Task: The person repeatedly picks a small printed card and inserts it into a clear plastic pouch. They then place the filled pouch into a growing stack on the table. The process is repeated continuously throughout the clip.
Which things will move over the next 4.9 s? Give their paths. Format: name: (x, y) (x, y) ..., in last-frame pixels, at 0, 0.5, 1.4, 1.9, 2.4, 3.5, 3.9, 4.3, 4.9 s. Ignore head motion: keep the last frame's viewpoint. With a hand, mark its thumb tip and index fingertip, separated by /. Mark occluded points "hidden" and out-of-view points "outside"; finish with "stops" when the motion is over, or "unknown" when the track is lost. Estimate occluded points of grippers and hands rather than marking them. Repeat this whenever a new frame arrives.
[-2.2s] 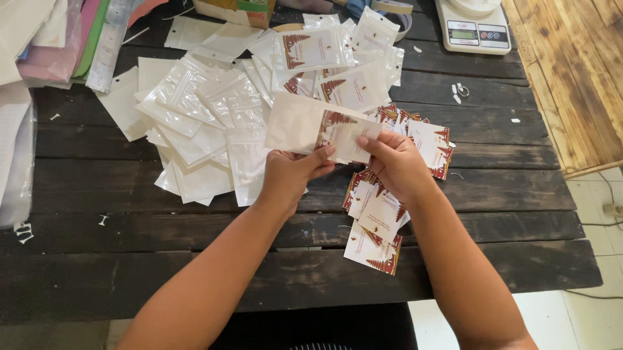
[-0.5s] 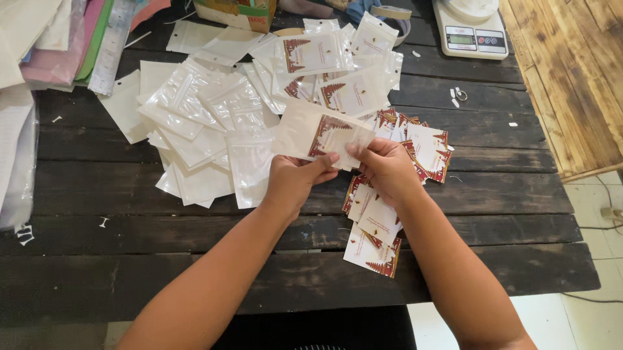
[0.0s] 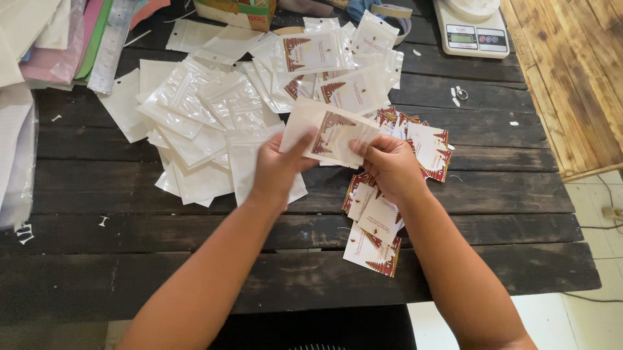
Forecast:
clear plastic zip pouch: (330, 133) (325, 148) (326, 149) (328, 150) (330, 152) (332, 153) (333, 153) stops
printed card with red trees: (344, 139) (338, 149) (336, 150) (336, 151) (334, 152) (332, 153) stops
left hand: (314, 134)/(308, 139) (317, 150)/(312, 139) (317, 151)/(314, 139) (318, 150)/(314, 139) (324, 153)/(320, 143) (322, 155)/(318, 145) (323, 154)/(320, 144) stops
right hand: (351, 144)/(355, 142) (344, 154)/(350, 150) (347, 150)/(352, 146) (345, 151)/(345, 149) (343, 152)/(343, 147) (344, 156)/(344, 149) (348, 159)/(345, 150) (342, 156)/(341, 147) (340, 156)/(340, 146)

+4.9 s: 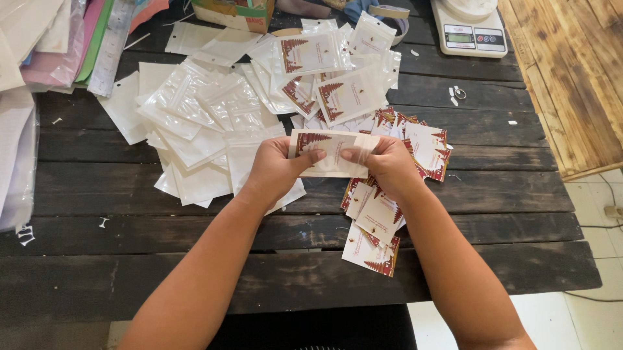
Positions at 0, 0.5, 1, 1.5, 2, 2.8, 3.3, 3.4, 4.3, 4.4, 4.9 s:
clear plastic zip pouch: (335, 154) (335, 155) (337, 155) (340, 156) (323, 131) (330, 168) (332, 167) (332, 167) (331, 165) (331, 165) (336, 160)
printed card with red trees: (326, 154) (327, 155) (327, 155) (330, 156) (314, 134) (333, 179) (333, 176) (333, 176) (332, 174) (332, 173) (338, 169)
left hand: (324, 156)/(321, 146) (327, 156)/(323, 146) (328, 158)/(324, 148) (331, 158)/(329, 150) (310, 136)/(309, 126) (319, 144)/(318, 153) (325, 140)/(327, 152) (326, 142)/(327, 154) (306, 135)/(323, 157) (308, 134)/(328, 153) (318, 132)/(315, 139)
right hand: (338, 156)/(338, 145) (338, 155)/(338, 145) (339, 155)/(340, 144) (341, 158)/(340, 146) (391, 115)/(364, 127) (343, 137)/(339, 148) (335, 136)/(336, 150) (336, 137)/(338, 152) (347, 131)/(334, 144) (347, 131)/(333, 142) (351, 128)/(348, 136)

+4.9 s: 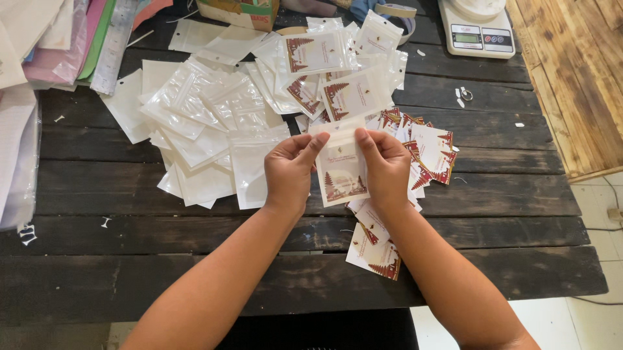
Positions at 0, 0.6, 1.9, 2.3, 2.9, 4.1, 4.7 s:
clear plastic zip pouch: (341, 161) (341, 162) (356, 84) stops
printed card with red trees: (343, 171) (342, 171) (356, 92) stops
clear plastic zip pouch: (253, 168) (253, 168) (253, 168) (272, 172) (310, 155) (316, 133) (306, 141)
left hand: (323, 134)/(320, 140) (315, 130)/(316, 131) (267, 116)/(268, 106) (285, 146)/(232, 113) (328, 168)/(327, 101) (334, 152)/(330, 157) (329, 152)/(322, 157)
right hand: (357, 129)/(354, 137) (367, 128)/(358, 133) (357, 132)/(367, 105) (361, 138)/(362, 122) (352, 143)/(343, 134) (338, 158)/(341, 152) (351, 148)/(338, 151)

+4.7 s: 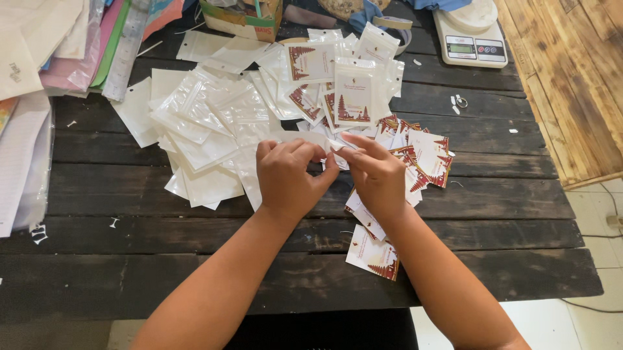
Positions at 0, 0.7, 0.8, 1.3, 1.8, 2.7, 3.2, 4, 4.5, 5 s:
clear plastic zip pouch: (307, 143) (322, 156) (322, 157) (320, 154) (327, 161) (318, 173) (326, 163) (315, 153) (311, 156) (311, 157)
printed card with red trees: (413, 170) (413, 170) (413, 170) (407, 170) (392, 123) (364, 138) (354, 129) (369, 142) (358, 158) (357, 163)
left hand: (328, 155)/(322, 160) (333, 177)/(344, 130) (337, 175)/(347, 133) (338, 176)/(338, 123) (354, 194)/(345, 129) (324, 158)/(347, 144) (341, 165)/(345, 134) (329, 178)/(321, 125) (325, 184)/(325, 129) (325, 182)/(323, 131)
right hand: (350, 151)/(337, 154) (342, 166)/(339, 147) (343, 166)/(341, 151) (413, 185)/(427, 166) (406, 129)/(402, 134) (401, 127)/(369, 127) (355, 151)/(351, 152) (383, 139)/(377, 130) (365, 156)/(358, 138) (365, 161)/(356, 143)

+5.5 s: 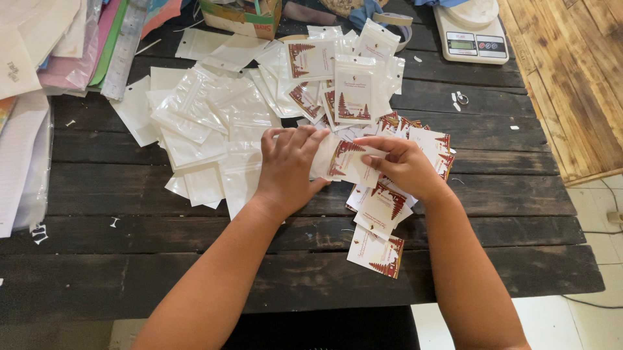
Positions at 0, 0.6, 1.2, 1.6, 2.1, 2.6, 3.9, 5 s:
clear plastic zip pouch: (313, 156) (313, 159) (311, 154) (312, 156) (315, 158) (329, 145) stops
printed card with red trees: (357, 163) (357, 165) (352, 155) (350, 157) (341, 158) (358, 147) (353, 148) (345, 150)
left hand: (324, 181)/(326, 132) (325, 190)/(332, 137) (327, 181)/(325, 128) (325, 186)/(329, 134) (331, 188)/(331, 131) (308, 142)/(278, 114) (325, 152)/(310, 139) (329, 155)/(316, 139)
right hand: (365, 162)/(355, 146) (364, 162)/(352, 147) (367, 154)/(366, 132) (364, 157)/(360, 143) (357, 156)/(354, 145) (363, 150)/(360, 138) (358, 150)/(360, 133) (362, 156)/(363, 139)

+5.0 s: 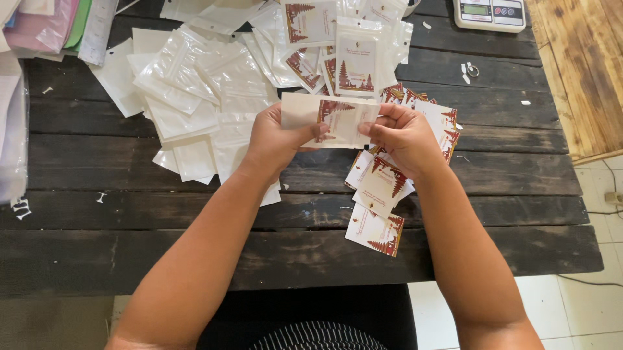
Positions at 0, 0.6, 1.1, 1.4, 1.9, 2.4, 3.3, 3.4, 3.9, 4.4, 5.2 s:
clear plastic zip pouch: (329, 122) (329, 122) (329, 123) (337, 119) (336, 121) (340, 125) (346, 131) (346, 130) (340, 109) (345, 138) (343, 147)
printed card with red trees: (347, 122) (343, 123) (340, 124) (343, 120) (341, 121) (337, 125) (336, 130) (337, 129) (329, 111) (344, 148) (344, 156)
left hand: (329, 128)/(315, 110) (328, 129)/(316, 111) (327, 128)/(316, 113) (325, 118)/(319, 115) (318, 114)/(317, 119) (327, 117)/(325, 121) (328, 127)/(328, 130) (331, 124)/(332, 128) (311, 103)/(320, 102) (353, 135)/(348, 134) (339, 126)/(334, 124)
right hand: (364, 130)/(366, 111) (367, 131)/(370, 111) (359, 133)/(360, 111) (363, 127)/(369, 108) (356, 126)/(351, 114) (354, 130)/(351, 116) (349, 135)/(345, 119) (348, 133)/(345, 117) (415, 96)/(353, 119) (356, 120)/(356, 128) (344, 122)/(346, 127)

